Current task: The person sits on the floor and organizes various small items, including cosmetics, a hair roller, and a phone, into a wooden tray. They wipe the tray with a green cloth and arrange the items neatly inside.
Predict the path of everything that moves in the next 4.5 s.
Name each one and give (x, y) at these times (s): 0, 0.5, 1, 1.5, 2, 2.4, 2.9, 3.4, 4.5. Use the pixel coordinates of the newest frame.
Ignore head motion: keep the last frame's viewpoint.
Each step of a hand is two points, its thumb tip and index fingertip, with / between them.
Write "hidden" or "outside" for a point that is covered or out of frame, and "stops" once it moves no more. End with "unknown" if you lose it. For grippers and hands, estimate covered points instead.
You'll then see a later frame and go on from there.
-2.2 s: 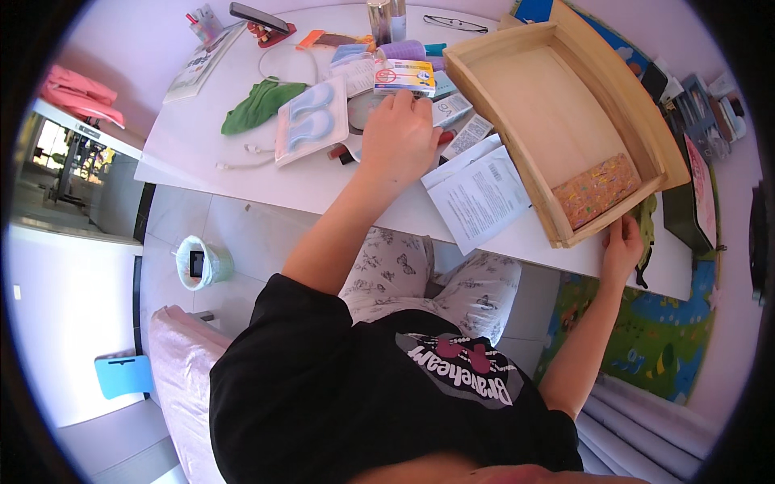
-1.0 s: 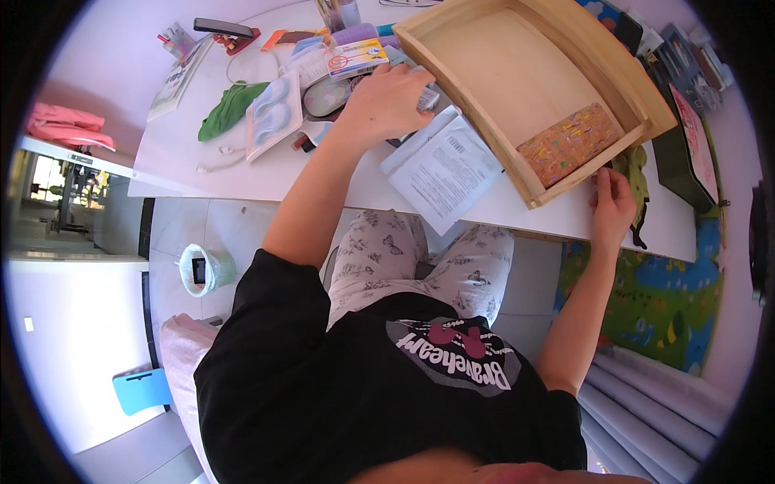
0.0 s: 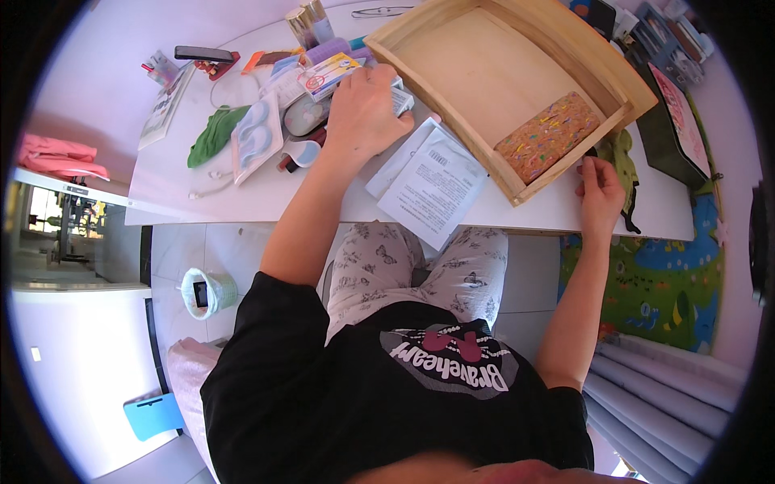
pair of gold-capped cosmetic bottles: (310, 24) (310, 24) (310, 24) (318, 24) outside (481, 62) (495, 77) (496, 112) (505, 110)
pair of white cosmetic cartons: (402, 100) (401, 100) (382, 115) stops
left hand: (404, 110)/(387, 73) (407, 108)/(395, 63) (316, 9)/outside (325, 16)/(313, 3) outside (503, 61)/(527, 52) (514, 67)/(535, 65) (515, 100)/(535, 103) (401, 94)/(411, 58)

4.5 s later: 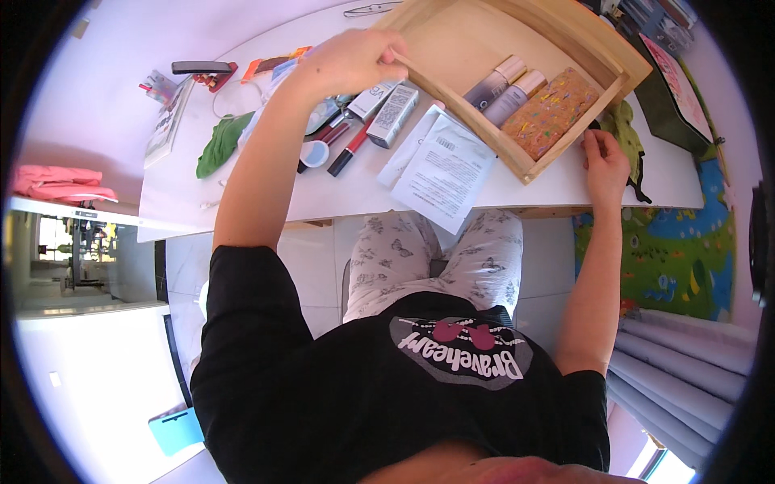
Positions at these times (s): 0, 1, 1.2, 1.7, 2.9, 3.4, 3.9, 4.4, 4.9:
pair of white cosmetic cartons: (385, 108) (405, 105) (406, 96) (392, 85) (459, 69) (475, 79) (462, 68) stops
bunch of red lip gloss tubes: (339, 140) (339, 140) (339, 140) (339, 140) (339, 140) (339, 140) (339, 140) (360, 150) (353, 129)
left hand: (402, 85)/(408, 50) (396, 130)/(412, 83) (407, 115)/(399, 73) (400, 91)/(389, 60) (481, 60)/(479, 47) (483, 61)/(471, 59) (431, 105)/(410, 93) (374, 177)/(360, 174) (350, 146)/(339, 137)

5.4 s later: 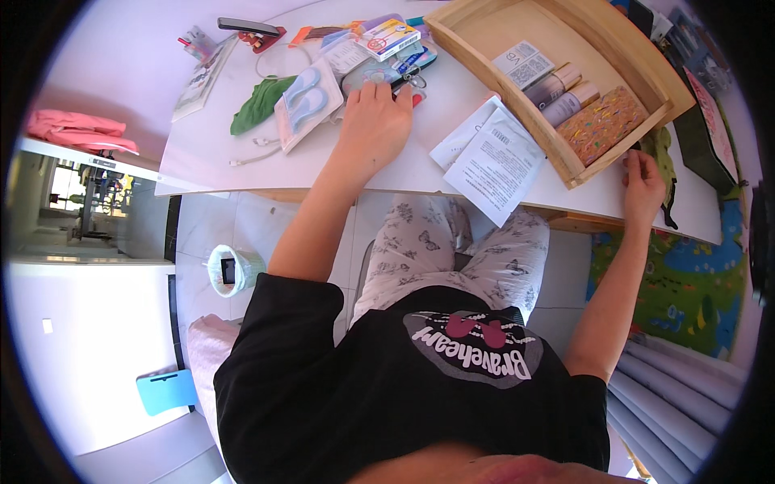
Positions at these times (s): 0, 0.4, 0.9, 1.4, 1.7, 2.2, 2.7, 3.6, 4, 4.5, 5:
bunch of red lip gloss tubes: (408, 97) (417, 93) (415, 73) (407, 73) (409, 71) (466, 2) (499, 35) (510, 39) (502, 44) (490, 51) (488, 49)
left hand: (401, 112)/(401, 89) (406, 111)/(413, 86) (420, 90)/(414, 64) (427, 83)/(425, 72) (428, 84)/(421, 72) (475, 23)/(466, 13) (491, 47)/(490, 37) (504, 46)/(495, 39) (486, 46)/(480, 46) (471, 81)/(466, 76) (482, 123)/(476, 112)
right hand: (631, 152)/(627, 151) (631, 152)/(627, 152) (632, 154)/(627, 152) (632, 153)/(628, 153) (632, 154)/(628, 154) (630, 153)/(626, 154) (630, 153)/(625, 156) (579, 67)/(573, 51) (516, 45)/(492, 35) (502, 54)/(495, 44) (499, 56)/(499, 51)

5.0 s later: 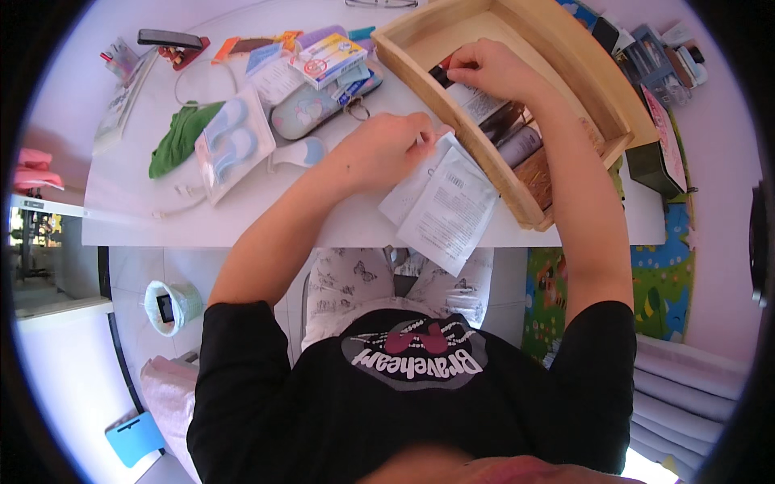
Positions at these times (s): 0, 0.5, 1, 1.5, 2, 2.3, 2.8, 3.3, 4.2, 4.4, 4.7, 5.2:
pale pink tube: (444, 131) (446, 133) (448, 135) (410, 113) (438, 26) (445, 30) (436, 49) (433, 58) (422, 50) (419, 48) (413, 45) (413, 45)
yellow and white box: (328, 59) (328, 59) (328, 59) (328, 59) (328, 59) (328, 59) (361, 50) (361, 51) (387, 16) stops
left hand: (431, 156)/(425, 143) (429, 155)/(444, 137) (443, 173)/(456, 143) (401, 119)/(411, 99) (435, 38)/(432, 16) (420, 45)/(423, 13) (347, 38)/(335, 19) (365, 62)/(341, 33) (400, 22)/(371, 4) stops
right hand: (451, 76)/(450, 69) (452, 82)/(453, 78) (450, 81)/(449, 73) (451, 79)/(449, 72) (449, 26)/(437, 12) (458, 21)/(458, 10) (445, 45)/(440, 36) (450, 49)/(442, 44) (465, 75)/(427, 62) (462, 73)/(424, 58) (460, 65)/(455, 59) (461, 66)/(463, 71)

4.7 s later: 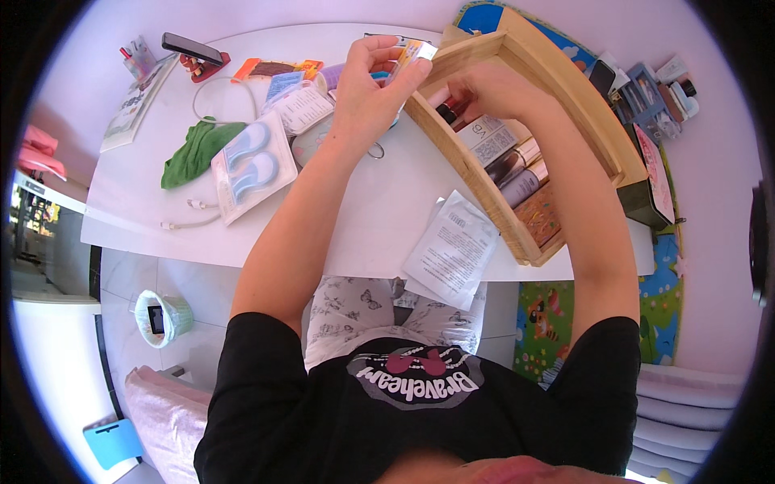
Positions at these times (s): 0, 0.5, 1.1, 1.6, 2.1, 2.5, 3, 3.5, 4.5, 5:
bunch of red lip gloss tubes: (452, 111) (446, 111) (449, 101) (449, 110) (442, 100) (468, 78) (501, 53) (484, 59) (457, 68) (461, 66)
yellow and white box: (411, 59) (404, 59) (403, 63) (403, 66) (408, 69) (449, 79) (466, 109) (459, 116) stops
clear case with white label: (303, 109) (303, 109) (303, 109) (303, 109) (303, 109) (303, 109) (303, 109) (303, 109) (312, 99) (310, 66)
left hand: (422, 67)/(391, 42) (415, 66)/(388, 45) (419, 68)/(393, 49) (420, 74)/(391, 52) (417, 77)/(394, 55) (458, 101)/(440, 63) (470, 115)/(463, 96) (440, 115)/(448, 108) (328, 113)/(299, 79) (337, 77)/(286, 47)
right hand: (467, 107)/(463, 101) (469, 109)/(471, 113) (477, 105)/(473, 108) (458, 115)/(437, 101) (462, 109)/(444, 92) (468, 88)/(455, 78) (500, 62)/(502, 55) (484, 70)/(481, 62) (472, 73)/(461, 61) (476, 69)/(464, 58)

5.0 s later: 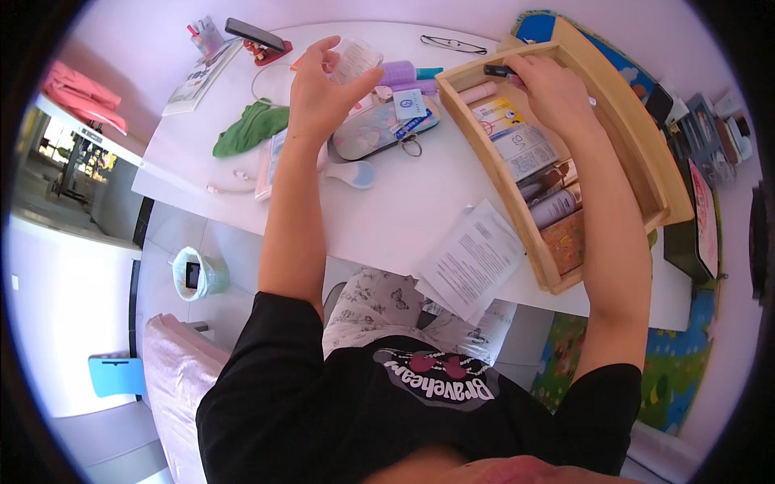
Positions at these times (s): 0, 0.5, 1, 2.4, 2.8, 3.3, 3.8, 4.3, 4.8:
bunch of red lip gloss tubes: (503, 73) (538, 53) (524, 54) (520, 67) (527, 55) (521, 58) (526, 57) (526, 61) (526, 65)
clear case with white label: (355, 62) (516, 98) (502, 120) (494, 115) stops
clear case with pink strips: (367, 103) (367, 103) (367, 103) (393, 57) (506, 101) (515, 130) (531, 139) (550, 184) (547, 168)
left hand: (381, 74)/(336, 42) (527, 122)/(518, 82) (499, 118)/(509, 103) (396, 53)/(379, 24) (499, 86)/(498, 59) (504, 121)/(511, 98) (523, 149)/(521, 117) (548, 191)/(553, 163) (529, 171)/(548, 150)
right hand: (525, 79)/(512, 67) (555, 65)/(549, 59) (540, 66)/(534, 52) (540, 78)/(532, 70) (548, 71)/(536, 56) (541, 73)/(529, 56) (538, 67)/(535, 57) (537, 69)/(538, 62) (542, 77)/(539, 67)

